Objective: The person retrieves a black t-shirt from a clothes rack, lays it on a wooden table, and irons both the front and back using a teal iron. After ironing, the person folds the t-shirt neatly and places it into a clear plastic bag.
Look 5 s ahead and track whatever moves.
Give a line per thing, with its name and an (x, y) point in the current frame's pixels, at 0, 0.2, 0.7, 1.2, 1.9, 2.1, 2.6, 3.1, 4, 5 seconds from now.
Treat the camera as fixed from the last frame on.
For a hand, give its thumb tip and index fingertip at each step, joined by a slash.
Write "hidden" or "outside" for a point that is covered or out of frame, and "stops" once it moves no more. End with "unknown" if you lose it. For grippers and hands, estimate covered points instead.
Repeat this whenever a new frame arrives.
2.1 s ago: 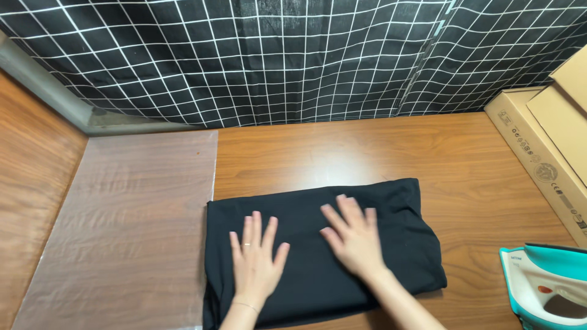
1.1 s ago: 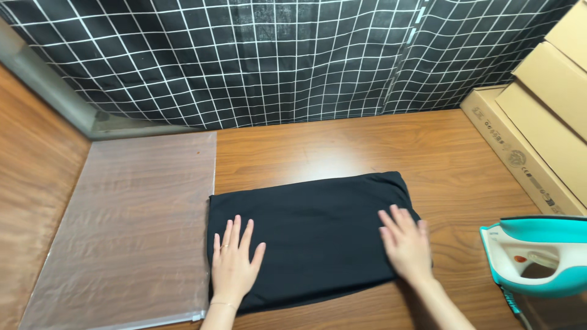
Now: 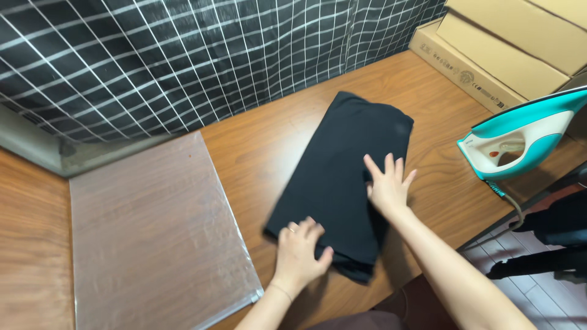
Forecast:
black t-shirt: (341, 179) (353, 183) (349, 187) (340, 201) (342, 210) (341, 211) (340, 210) (344, 207) (340, 214) (342, 207)
left hand: (331, 251)/(322, 229) (300, 259)/(314, 245) (273, 247)/(283, 235) (276, 255)/(274, 255) (257, 273)/(287, 253) (254, 276)/(284, 254) (252, 275)/(284, 255) (265, 250)/(288, 238) (293, 164)/(295, 168) (292, 156)/(287, 162)
right hand: (369, 186)/(367, 157) (353, 213)/(352, 199) (358, 286)/(353, 246) (398, 273)/(374, 259) (379, 283)/(375, 277) (375, 280)/(372, 277) (380, 283)/(375, 279) (379, 271)/(371, 251) (380, 181)/(382, 172) (391, 167)/(394, 172)

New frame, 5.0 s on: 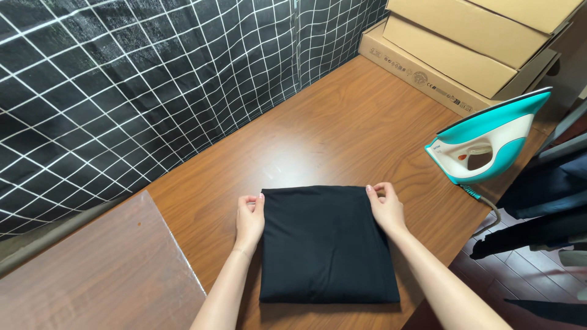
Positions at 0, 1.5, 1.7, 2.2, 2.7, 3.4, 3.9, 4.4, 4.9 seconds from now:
black t-shirt: (327, 245) (312, 246) (318, 231) stops
left hand: (262, 196)/(258, 202) (305, 253)/(271, 226) (299, 240)/(268, 208) (311, 250)/(295, 221) (285, 252)/(266, 230) (268, 231)/(256, 210) (270, 218)/(258, 199) (308, 189)/(300, 172) (305, 194)/(299, 176)
right hand: (368, 188)/(372, 191) (300, 213)/(295, 190) (304, 203)/(303, 177) (301, 228)/(293, 207) (367, 212)/(369, 193) (336, 214)/(330, 196) (397, 226)/(391, 243) (385, 228)/(389, 243) (397, 224)/(396, 214)

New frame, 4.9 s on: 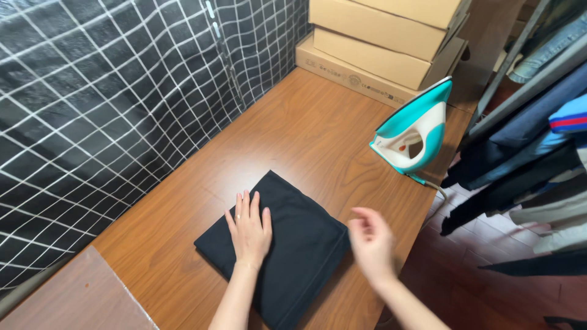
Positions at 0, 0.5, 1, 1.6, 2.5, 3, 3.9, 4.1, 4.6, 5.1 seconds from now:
clear plastic zip bag: (75, 301) (75, 301) outside outside outside outside outside outside outside outside
left hand: (266, 210)/(257, 194) (195, 324)/(173, 305) outside outside/(216, 294) (252, 298)/(234, 275) (306, 324)/(293, 300) (267, 309)/(263, 299) (232, 283)/(226, 273) (201, 221)/(191, 211) (209, 217)/(210, 215)
right hand: (355, 222)/(353, 212) (294, 245)/(286, 226) (296, 233)/(289, 213) (321, 222)/(318, 202) (333, 247)/(326, 225) (335, 246)/(328, 226) (273, 284)/(278, 283) (273, 286)/(275, 280) (275, 291)/(280, 290) (208, 219)/(212, 211)

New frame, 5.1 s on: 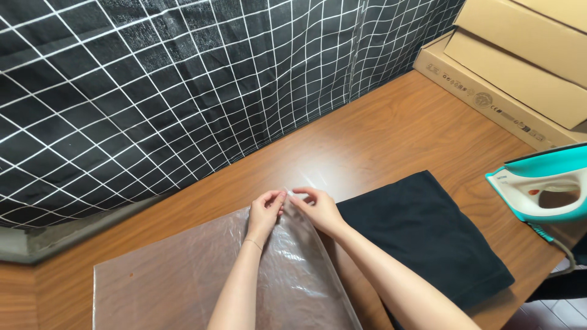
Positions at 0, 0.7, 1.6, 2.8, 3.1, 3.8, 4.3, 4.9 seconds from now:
black t-shirt: (422, 243) (422, 243) (422, 243) (422, 243) (422, 243) (403, 254) (410, 264) (404, 281)
clear plastic zip bag: (216, 286) (216, 296) (184, 301) (205, 310) (212, 303) (211, 295) (227, 274) (220, 288)
left hand: (285, 195)/(285, 194) (283, 189)/(282, 189) (214, 178)/(216, 180) (302, 281)/(308, 266) (315, 294)/(322, 276) (325, 296)/(330, 279) (317, 296)/(339, 295) (328, 325)/(318, 294)
right hand: (289, 196)/(293, 191) (298, 215)/(299, 218) (322, 285)/(323, 294) (323, 277)/(336, 280) (330, 277)/(336, 276) (425, 269)/(430, 247) (439, 276)/(434, 270) (437, 284)/(424, 264)

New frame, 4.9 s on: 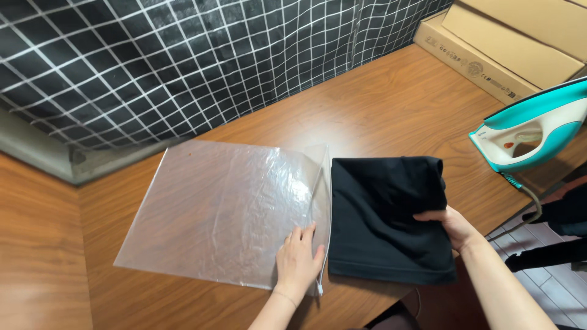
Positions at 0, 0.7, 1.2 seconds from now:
black t-shirt: (389, 220) (379, 203) (391, 208)
left hand: (321, 247)/(313, 224) (323, 230)/(311, 204) (311, 203)/(305, 198)
right hand: (416, 219)/(408, 206) (397, 198)/(385, 179) (403, 191)/(389, 177)

